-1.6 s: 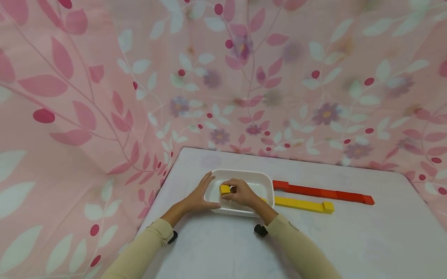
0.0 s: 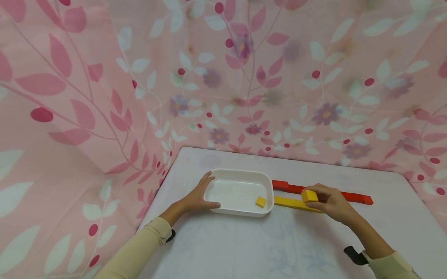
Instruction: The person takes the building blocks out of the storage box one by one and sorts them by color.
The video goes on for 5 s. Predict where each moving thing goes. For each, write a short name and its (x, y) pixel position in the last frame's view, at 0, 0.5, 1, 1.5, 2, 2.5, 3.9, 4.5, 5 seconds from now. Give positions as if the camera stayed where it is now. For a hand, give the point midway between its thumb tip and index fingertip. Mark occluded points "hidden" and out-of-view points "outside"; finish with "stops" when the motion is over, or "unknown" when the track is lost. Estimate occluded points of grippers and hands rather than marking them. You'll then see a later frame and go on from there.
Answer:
yellow cube block: (309, 197) (343, 204) (341, 210) (338, 208) stops
right hand: (303, 199) (336, 206) (337, 213) (332, 211) (330, 210) (333, 209) (286, 203) (261, 195) (254, 200)

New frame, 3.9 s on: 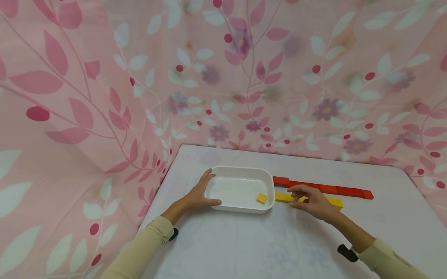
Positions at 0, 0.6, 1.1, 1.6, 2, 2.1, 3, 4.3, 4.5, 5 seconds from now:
small flat yellow block: (262, 198) (262, 198) (262, 198) (259, 198) (256, 195) (256, 194) (265, 185) (305, 193) (318, 193) (353, 196)
right hand: (287, 199) (262, 192) (255, 197) (255, 202) (252, 199) (252, 198) (261, 185) (300, 196) (314, 196) (348, 198)

